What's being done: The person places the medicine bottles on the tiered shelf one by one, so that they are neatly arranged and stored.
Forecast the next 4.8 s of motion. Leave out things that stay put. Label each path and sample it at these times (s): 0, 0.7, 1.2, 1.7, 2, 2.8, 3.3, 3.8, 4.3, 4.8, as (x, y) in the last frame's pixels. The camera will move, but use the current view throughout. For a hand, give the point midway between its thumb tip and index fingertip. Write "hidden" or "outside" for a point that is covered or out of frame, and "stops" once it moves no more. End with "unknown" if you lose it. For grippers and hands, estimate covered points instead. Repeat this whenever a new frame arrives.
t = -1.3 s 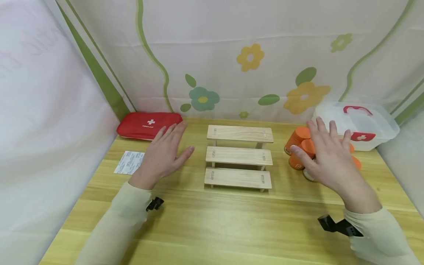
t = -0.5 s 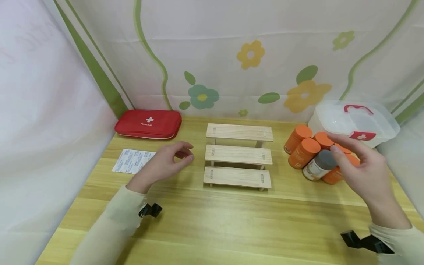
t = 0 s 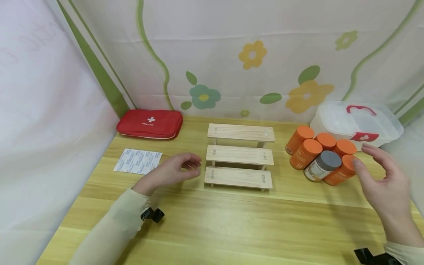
orange medicine bottle: (342, 170) (344, 170) (343, 170) (346, 170) (355, 169) (367, 165) (354, 154) (330, 144) (307, 137) (288, 130)
left hand: (200, 169) (207, 175) stops
right hand: (361, 153) (358, 165) (354, 167) (357, 167) (368, 168) (385, 163) (368, 152) (344, 143) (318, 135) (297, 127)

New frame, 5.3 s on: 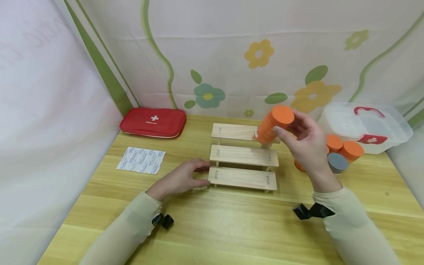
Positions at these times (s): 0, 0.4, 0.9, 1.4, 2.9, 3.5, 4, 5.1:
orange medicine bottle: (274, 124) (261, 121) (242, 119) (232, 116) (224, 116) stops
right hand: (282, 121) (267, 116) (248, 113) (236, 111) (226, 111) (239, 117) (255, 121) (299, 141)

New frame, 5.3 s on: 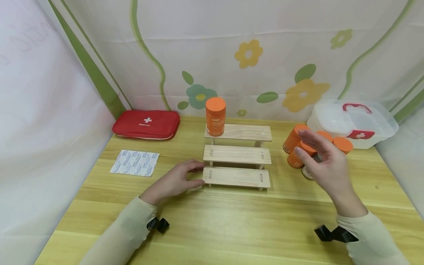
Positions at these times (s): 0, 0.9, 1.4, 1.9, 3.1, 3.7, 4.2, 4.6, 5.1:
white medicine bottle with gray cap: (308, 173) (308, 173) (308, 173) (319, 165) (319, 166) (327, 165) (329, 158) (317, 149) (302, 135)
right hand: (301, 142) (344, 159) (337, 165) (329, 163) (331, 165) (340, 165) (342, 158) (330, 148) (313, 133)

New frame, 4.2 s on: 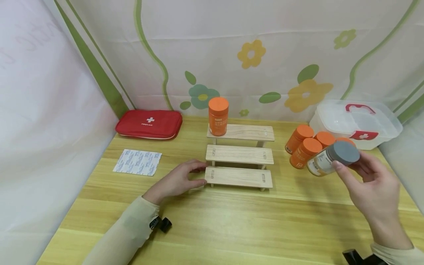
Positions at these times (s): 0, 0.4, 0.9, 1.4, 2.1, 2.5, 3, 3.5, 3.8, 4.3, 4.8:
white medicine bottle with gray cap: (332, 158) (320, 149) (305, 135) (294, 126) (280, 120) (273, 119) (268, 119) stops
right hand: (345, 158) (333, 148) (316, 133) (303, 122) (288, 115) (281, 114) (274, 112) (278, 111) (288, 116) (312, 128) (326, 144)

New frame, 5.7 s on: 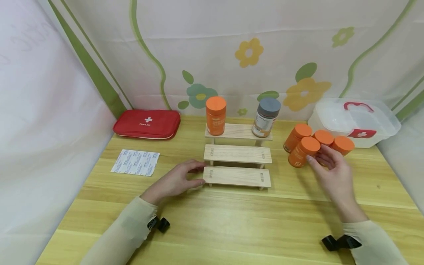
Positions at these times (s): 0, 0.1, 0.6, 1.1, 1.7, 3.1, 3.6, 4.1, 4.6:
orange medicine bottle: (303, 152) (303, 152) (302, 152) (299, 152) (299, 152) (297, 145) (279, 142) (256, 141) (239, 140)
right hand: (316, 152) (315, 151) (309, 151) (308, 150) (306, 149) (311, 145) (291, 142) (266, 142) (246, 138)

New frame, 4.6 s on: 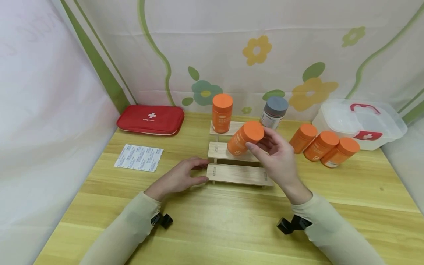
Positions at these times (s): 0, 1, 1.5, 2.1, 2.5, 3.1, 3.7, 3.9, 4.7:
orange medicine bottle: (245, 138) (222, 138) stops
right hand: (252, 137) (224, 134) (222, 133) (234, 134) (250, 137) (286, 140) (328, 151) (336, 156) (357, 162)

